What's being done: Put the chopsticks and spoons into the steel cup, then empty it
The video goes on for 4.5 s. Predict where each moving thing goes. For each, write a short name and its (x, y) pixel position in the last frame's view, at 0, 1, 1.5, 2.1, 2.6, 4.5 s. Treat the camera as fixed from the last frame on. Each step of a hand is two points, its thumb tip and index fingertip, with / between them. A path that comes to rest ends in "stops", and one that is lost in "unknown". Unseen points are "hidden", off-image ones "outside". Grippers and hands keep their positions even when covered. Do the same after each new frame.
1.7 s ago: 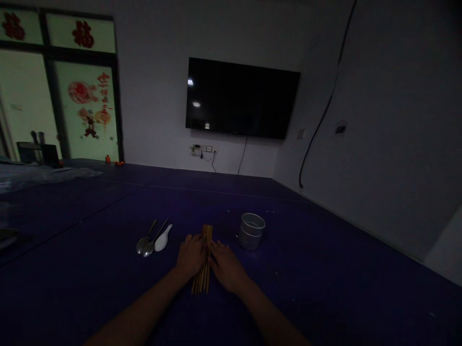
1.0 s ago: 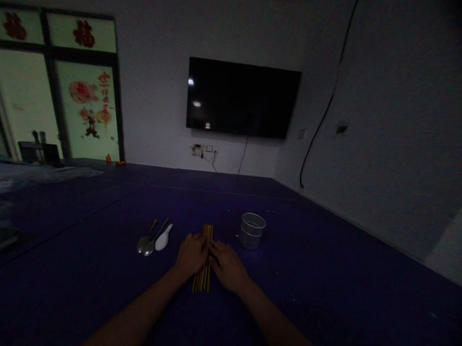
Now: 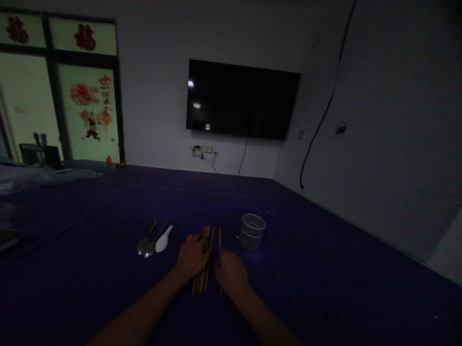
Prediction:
right hand: (221, 263)/(217, 252) (213, 259)/(204, 249) (214, 260)/(205, 254) (210, 264)/(206, 249) stops

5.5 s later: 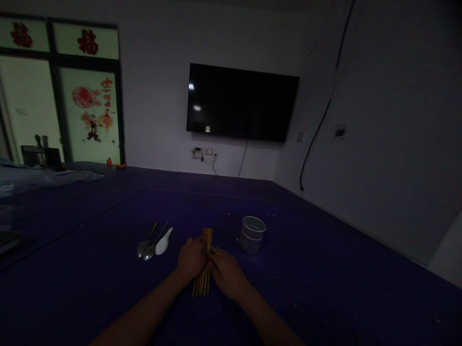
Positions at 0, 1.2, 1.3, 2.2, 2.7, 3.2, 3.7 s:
left hand: (203, 249)/(208, 243) (204, 249)/(209, 243) (204, 250)/(209, 244) (208, 249)/(209, 245) (208, 249)/(208, 245) (205, 247)/(206, 243) (203, 245)/(201, 252)
right hand: (210, 265)/(203, 252) (211, 265)/(203, 253) (211, 265)/(204, 252) (211, 265)/(205, 252) (212, 264)/(205, 252) (215, 260)/(207, 250) (212, 263)/(212, 267)

